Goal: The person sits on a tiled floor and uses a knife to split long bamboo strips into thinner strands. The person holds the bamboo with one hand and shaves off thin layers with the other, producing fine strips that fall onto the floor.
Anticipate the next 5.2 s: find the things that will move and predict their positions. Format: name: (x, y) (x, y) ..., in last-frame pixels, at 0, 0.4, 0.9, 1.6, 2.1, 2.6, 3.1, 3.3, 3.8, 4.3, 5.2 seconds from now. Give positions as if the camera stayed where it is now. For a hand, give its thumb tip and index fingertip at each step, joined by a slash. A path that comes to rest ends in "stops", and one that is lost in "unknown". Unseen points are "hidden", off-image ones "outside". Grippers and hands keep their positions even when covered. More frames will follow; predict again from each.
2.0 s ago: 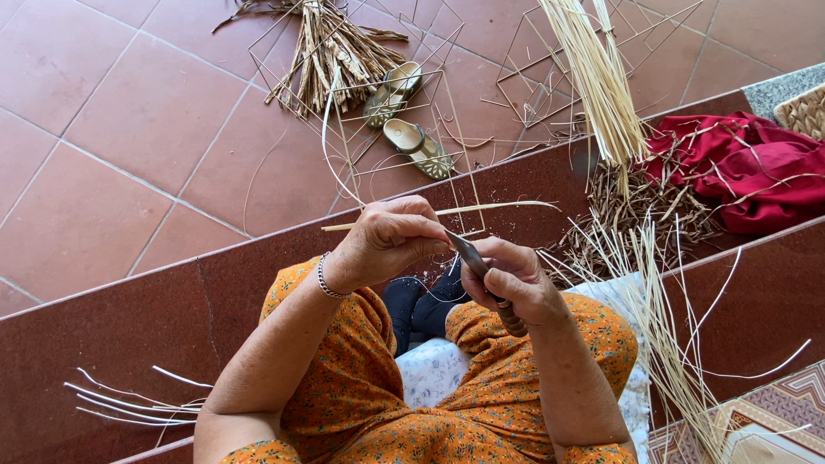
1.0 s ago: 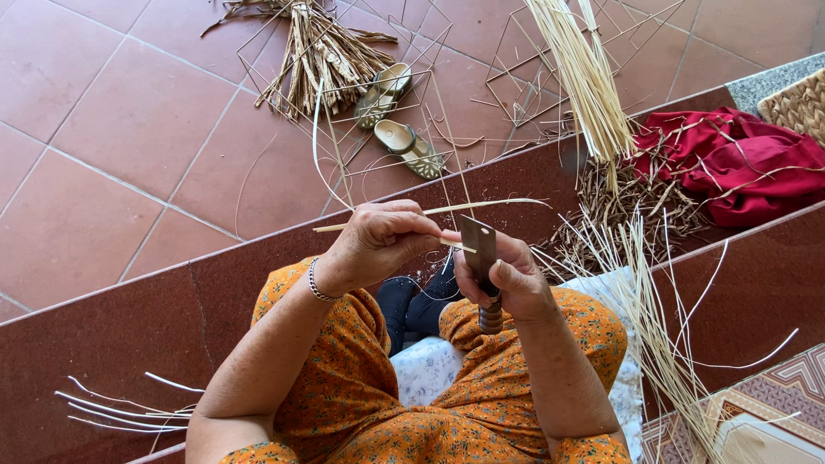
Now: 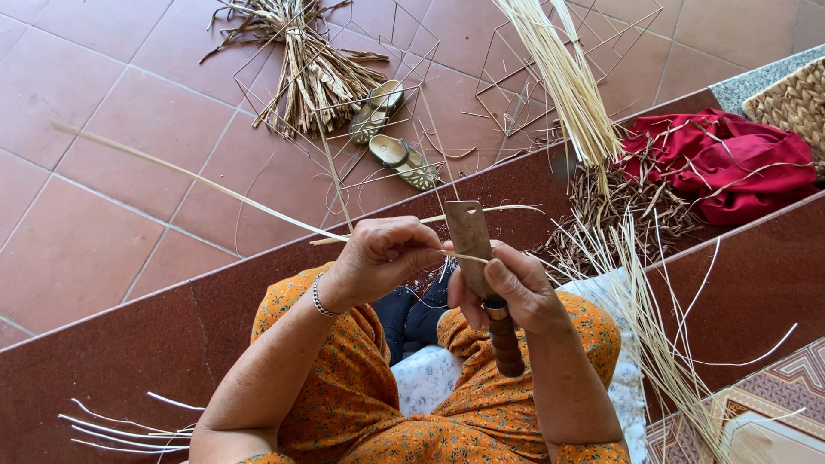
wooden-handled knife: (485, 286) (489, 362) (531, 330) (592, 284) (564, 217) (565, 291) (478, 268) (507, 239) (510, 217) (473, 254) (491, 241)
long pale bamboo strip: (264, 209) (326, 271) (298, 311) (439, 345) (429, 283) (408, 248) (439, 253) (447, 227) (429, 218) (439, 218) (439, 229)
left hand: (440, 258)/(439, 251) (433, 363)/(439, 360) (386, 460)/outside (443, 350)/(439, 340) (426, 292)/(421, 287) (405, 254)/(403, 253) (435, 257)/(412, 258) (409, 233)/(402, 229) (415, 221)/(410, 219) (434, 218)/(418, 224) (424, 228)/(425, 228)
right hand: (496, 263)/(454, 247) (528, 363)/(492, 363) outside (592, 275)/(576, 262) (569, 182)/(561, 185) (593, 239)/(562, 188) (472, 251)/(460, 248) (501, 216)/(493, 223) (500, 180)/(494, 188) (461, 223)/(450, 224) (476, 202)/(470, 208)

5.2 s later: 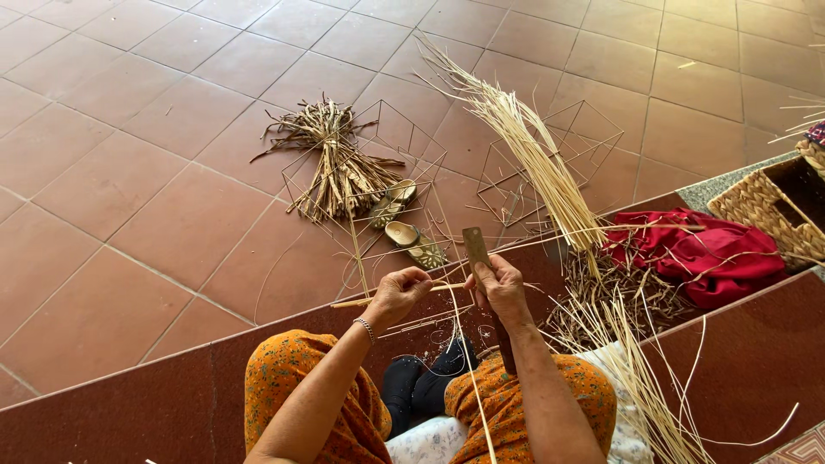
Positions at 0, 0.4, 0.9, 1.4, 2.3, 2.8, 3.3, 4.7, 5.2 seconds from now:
wooden-handled knife: (491, 299) (496, 302) (470, 326) (473, 319) (463, 326) (462, 324) (457, 320) (445, 332) (461, 282)
long pale bamboo strip: (445, 286) (446, 289) (436, 288) (439, 294) (427, 294) (430, 295) (434, 306) (377, 231) (422, 218)
left hand: (431, 285)/(432, 286) (427, 291)/(426, 294) (427, 290)/(423, 293) (426, 300)/(425, 304) (420, 298)/(417, 305) (423, 305)/(423, 303) (431, 313)/(427, 316) (376, 282)/(379, 273) (399, 258)/(403, 250)
right hand: (478, 264)/(472, 269) (482, 261)/(475, 263) (447, 286)/(435, 289) (451, 281)/(445, 286) (439, 285)/(432, 288) (437, 286)/(431, 289) (431, 289)/(428, 296) (430, 309)/(434, 312) (447, 260)/(442, 258)

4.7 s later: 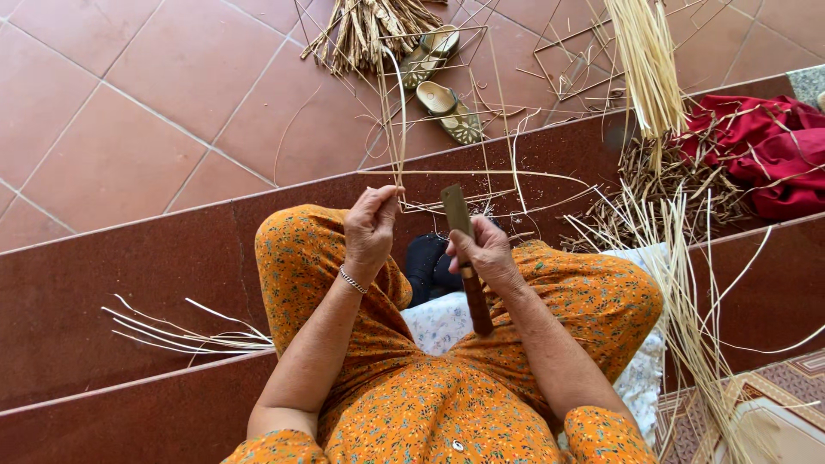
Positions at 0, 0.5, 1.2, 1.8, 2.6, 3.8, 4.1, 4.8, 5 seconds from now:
wooden-handled knife: (468, 259) (500, 211) (494, 223) (534, 209) (511, 220) (548, 205) (501, 222) (572, 206) (615, 199)
long pale bamboo strip: (401, 135) (462, 125) (527, 157) (568, 154) (547, 162) (469, 170) (463, 181) (435, 172) (402, 157)
left hand: (396, 199)/(400, 188) (428, 175)/(433, 166) (459, 193)/(465, 182) (440, 198)/(444, 194) (457, 194)/(457, 188) (404, 182)/(414, 165) (442, 188)/(446, 185) (394, 182)/(396, 174) (386, 167)/(388, 161)
right hand: (454, 233)/(458, 236) (487, 183)/(480, 180) (488, 196)/(482, 180) (531, 181)/(529, 168) (507, 191)/(506, 178) (551, 172)/(556, 162) (500, 191)/(501, 178) (586, 170)/(591, 161) (638, 161)/(640, 152)

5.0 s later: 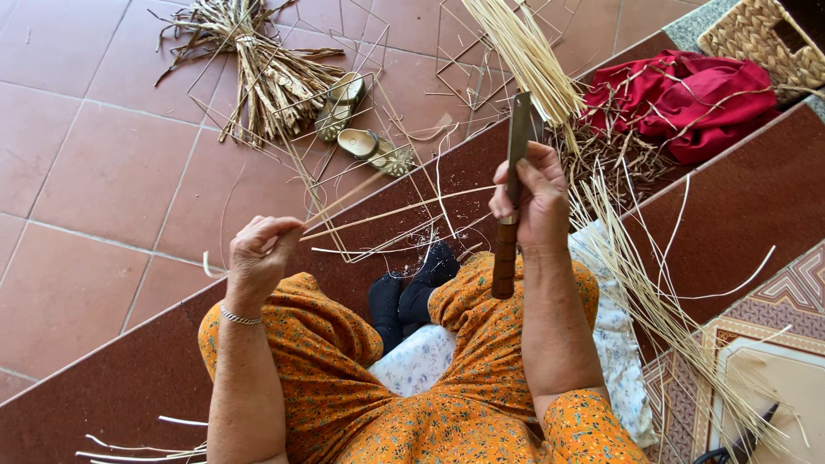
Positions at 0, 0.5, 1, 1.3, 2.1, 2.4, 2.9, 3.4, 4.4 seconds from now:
wooden-handled knife: (512, 196) (430, 252) (407, 270) (414, 257) (424, 250) (444, 232) (453, 226) (471, 213) (436, 241)
long pale bamboo strip: (316, 217) (307, 211) (291, 200) (394, 167) (431, 187) (433, 189) (424, 197) (433, 193) (398, 221)
left hand: (303, 231)/(303, 224) (315, 213)/(311, 204) (318, 210)/(324, 204) (360, 225)/(362, 215) (375, 237)/(370, 235) (365, 241)/(361, 239) (348, 248)/(346, 243) (345, 250)/(348, 239) (361, 250)/(357, 248)
right hand: (517, 157)/(516, 149) (414, 239)/(396, 230) (389, 243)/(372, 217) (401, 237)/(382, 202) (414, 219)/(410, 208) (432, 205)/(431, 192) (445, 198)/(444, 187) (466, 180)/(468, 169) (427, 213)/(424, 204)

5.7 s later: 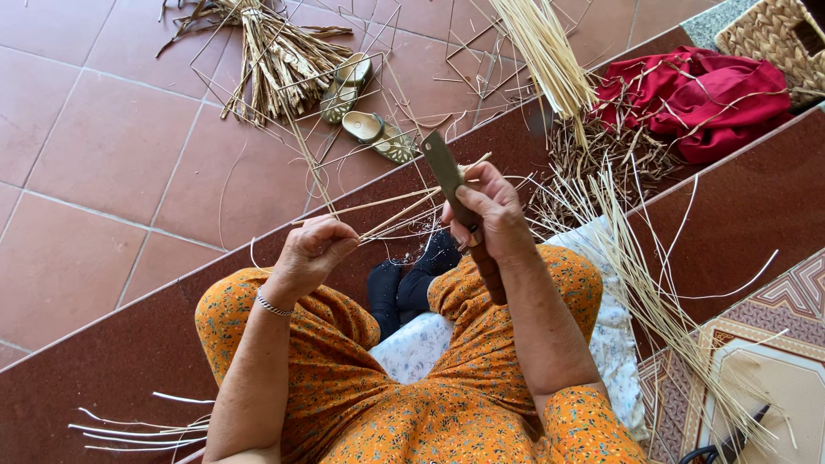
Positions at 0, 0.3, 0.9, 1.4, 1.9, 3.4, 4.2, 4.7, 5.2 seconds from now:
wooden-handled knife: (467, 218) (522, 189) (466, 216) (428, 250) (451, 229) (519, 202) (482, 211) (474, 213) (438, 224)
long pale bamboo strip: (374, 232) (349, 218) (405, 191) (440, 162) (458, 171) (423, 190) (345, 229) (324, 178) (612, 254)
left hand: (360, 244)/(356, 241) (336, 235)/(334, 232) (353, 222)/(356, 215) (378, 229)/(384, 220) (374, 238)/(380, 230) (296, 241)/(301, 232) (334, 243)/(338, 236) (318, 198)/(325, 188) (617, 238)/(645, 244)
right hand: (455, 191)/(457, 186) (520, 150)/(517, 146) (456, 184)/(446, 165) (411, 223)/(397, 205) (440, 200)/(438, 190) (518, 168)/(520, 158) (475, 179)/(475, 171) (481, 175)/(475, 160) (446, 193)/(445, 181)

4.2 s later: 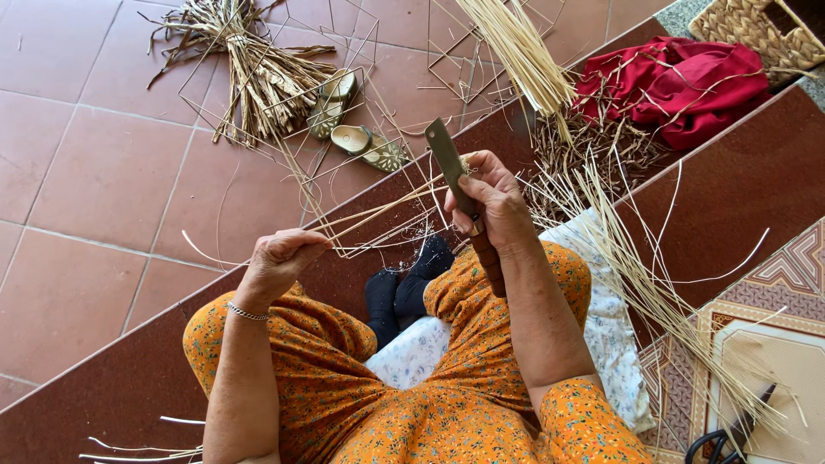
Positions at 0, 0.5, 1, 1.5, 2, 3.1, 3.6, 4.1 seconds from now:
wooden-handled knife: (468, 209) (464, 212) (431, 225) (463, 215) (548, 197) (425, 237) (406, 243) (421, 234)
long pale bamboo strip: (338, 236) (315, 186) (606, 245) (644, 285) stops
thin split bamboo strand: (400, 227) (400, 227) (405, 226) (410, 225) (415, 224) (433, 121) (441, 123) (486, 153)
left hand: (326, 249)/(329, 242) (308, 206)/(313, 196) (606, 229)/(634, 232) (612, 212)/(628, 202) (400, 205)/(395, 190) (378, 216)/(379, 207) (367, 223)/(368, 216) (369, 227)/(371, 220)
right hand: (458, 178)/(458, 170) (468, 174)/(462, 159) (436, 194)/(435, 183) (482, 170)/(479, 156) (567, 166)/(567, 139) (409, 209)/(389, 182) (391, 214)/(384, 202) (409, 210)/(395, 186)

